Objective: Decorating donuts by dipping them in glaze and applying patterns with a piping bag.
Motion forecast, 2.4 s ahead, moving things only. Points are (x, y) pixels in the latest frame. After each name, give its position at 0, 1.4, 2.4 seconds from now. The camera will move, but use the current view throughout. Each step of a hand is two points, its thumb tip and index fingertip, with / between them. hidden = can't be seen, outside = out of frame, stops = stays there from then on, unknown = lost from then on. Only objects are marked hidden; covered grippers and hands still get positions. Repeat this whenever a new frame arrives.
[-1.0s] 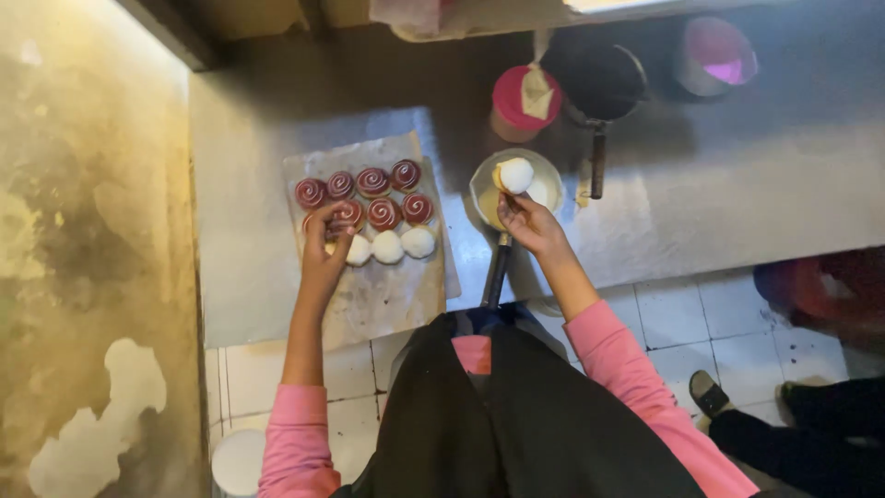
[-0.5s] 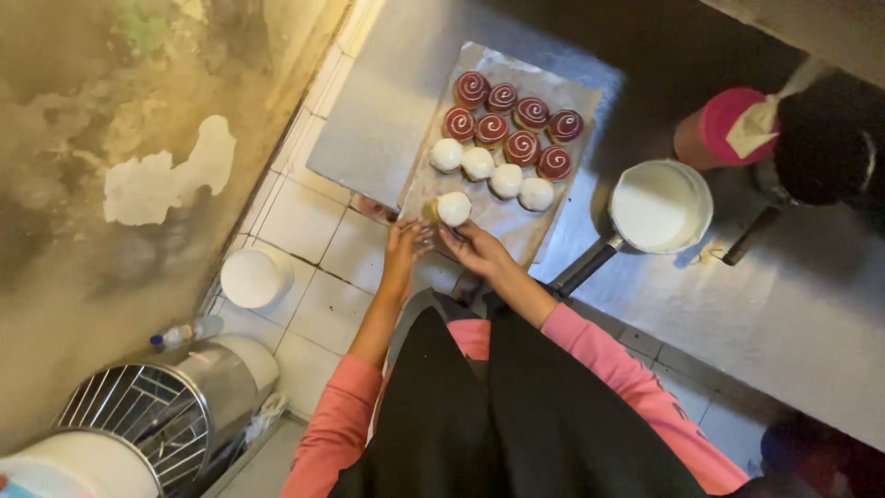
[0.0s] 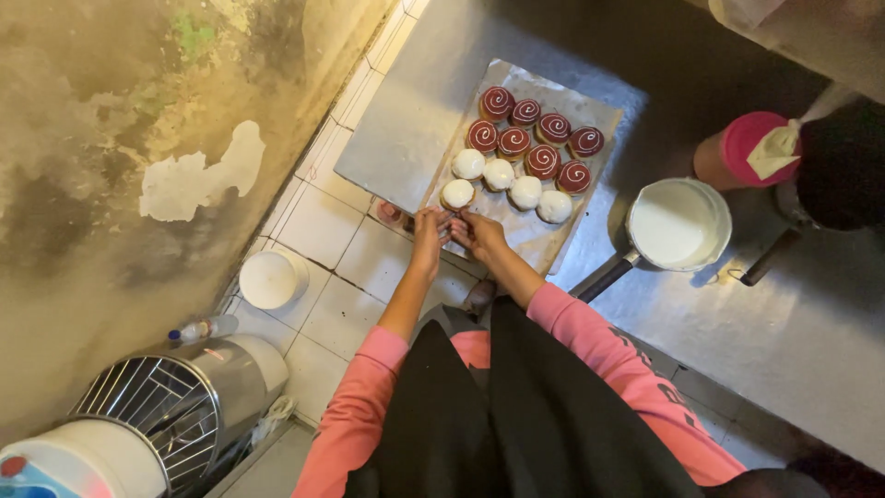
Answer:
plain golden donut: hidden outside (734, 327)
left hand: (434, 211)/(438, 207) (426, 210)/(416, 197) (656, 318)/(703, 318)
right hand: (465, 212)/(460, 214) outside (748, 339)/(747, 322)

